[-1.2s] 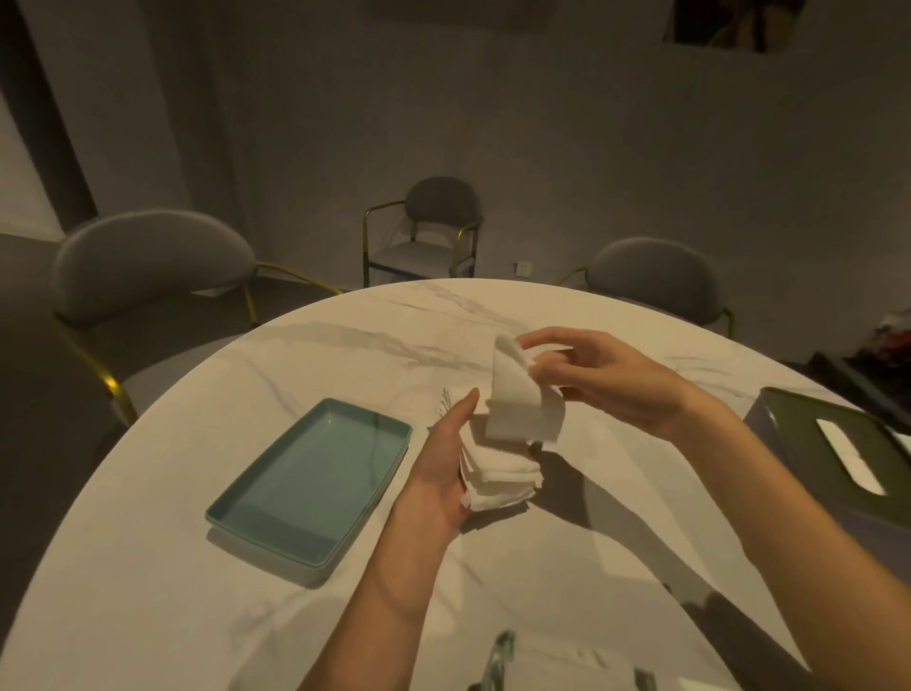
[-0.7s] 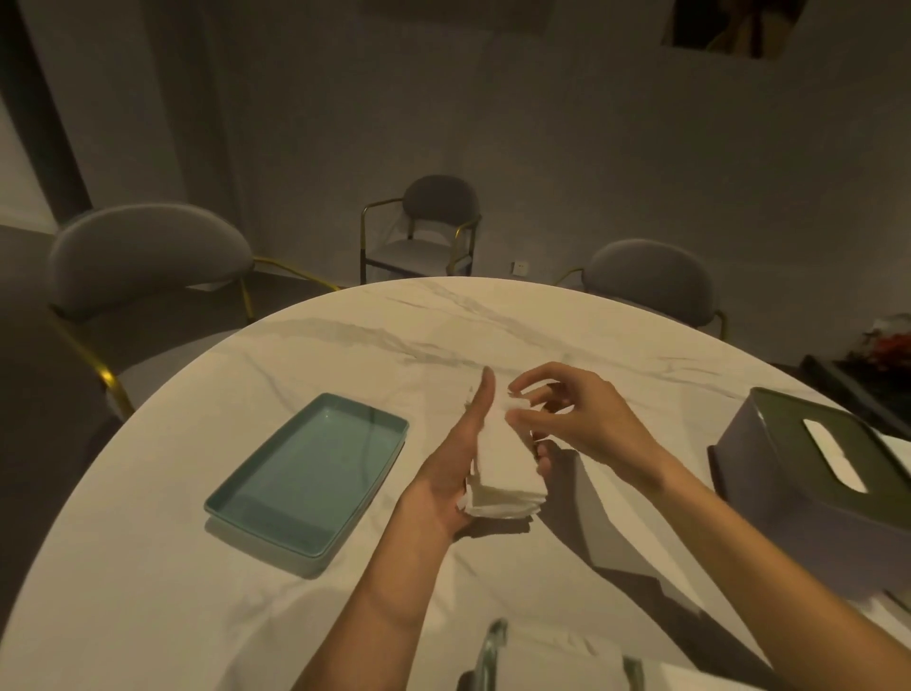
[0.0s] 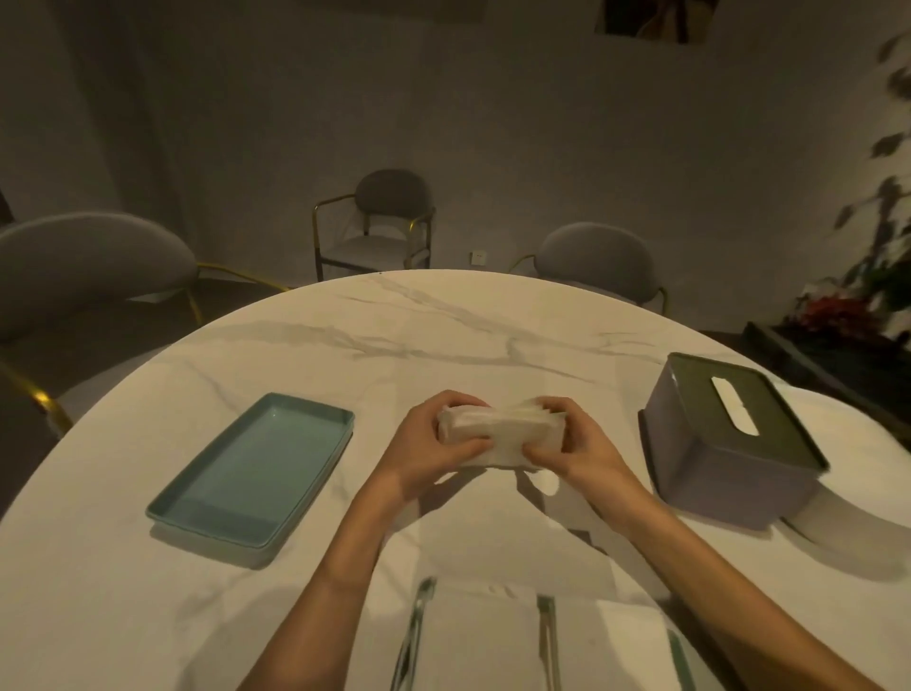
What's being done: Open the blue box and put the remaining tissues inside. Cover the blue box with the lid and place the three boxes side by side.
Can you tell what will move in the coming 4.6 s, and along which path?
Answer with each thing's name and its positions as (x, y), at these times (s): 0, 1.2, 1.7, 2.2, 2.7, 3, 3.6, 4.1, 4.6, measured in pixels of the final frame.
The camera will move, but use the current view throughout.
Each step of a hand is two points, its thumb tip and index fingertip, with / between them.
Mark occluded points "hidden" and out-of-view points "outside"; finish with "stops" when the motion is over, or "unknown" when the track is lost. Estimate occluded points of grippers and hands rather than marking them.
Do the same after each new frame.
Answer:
stack of white tissues: (503, 435) hidden outside hidden hidden hidden hidden hidden hidden
blue rectangular lid: (256, 470) (256, 470) (256, 470) (256, 470) (397, 423) (554, 533) (570, 665) outside outside
left hand: (489, 446)/(485, 417) (599, 591)/(552, 540) outside/(552, 646) (397, 525)/(360, 486) (368, 406)/(342, 413) (456, 405)/(473, 467) outside/(531, 550) outside/(526, 585) outside/(532, 603)
right hand: (516, 454)/(525, 410) (625, 493)/(599, 463) (591, 622)/(609, 560) (626, 598)/(617, 549) (626, 566)/(640, 390) (648, 682)/(610, 420) outside/(582, 557) outside/(595, 598) outside/(609, 606)

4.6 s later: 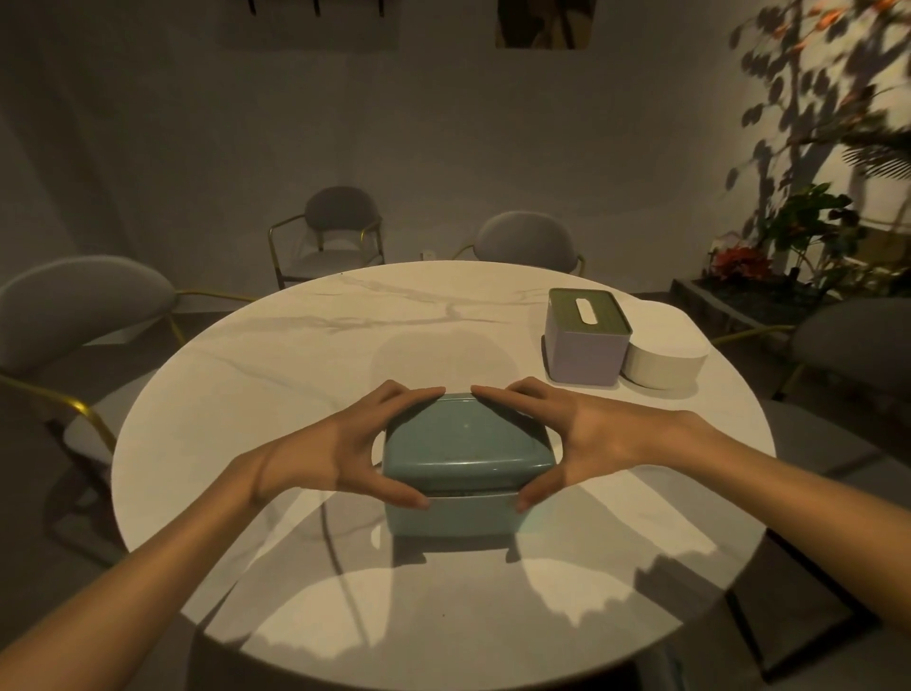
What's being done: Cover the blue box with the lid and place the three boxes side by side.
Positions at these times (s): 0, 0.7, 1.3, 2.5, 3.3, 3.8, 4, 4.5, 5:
blue tissue box: (464, 510) (464, 510) (464, 510) (468, 505) (472, 396) (447, 371) (452, 362) (464, 339) (463, 338)
purple tissue box with green top: (587, 335) (587, 335) (587, 335) (587, 335) (587, 335) (587, 335) (587, 335) (545, 321) (550, 298)
white oval tissue box: (663, 346) (663, 346) (663, 346) (663, 346) (663, 346) (663, 346) (663, 346) (663, 346) (643, 331)
left hand: (422, 500)/(443, 392) (410, 491)/(436, 390) (416, 486)/(440, 392) (427, 439)/(422, 383) (415, 356)/(434, 372) (433, 348)/(419, 381) (432, 342)/(418, 366) (448, 316)/(426, 344) (445, 320)/(427, 344)
right hand: (521, 495)/(481, 387) (530, 487)/(493, 387) (534, 485)/(500, 387) (537, 491)/(507, 386) (508, 377)/(498, 337) (477, 334)/(494, 332) (523, 333)/(551, 303) (543, 311)/(531, 313) (611, 341)/(640, 320)

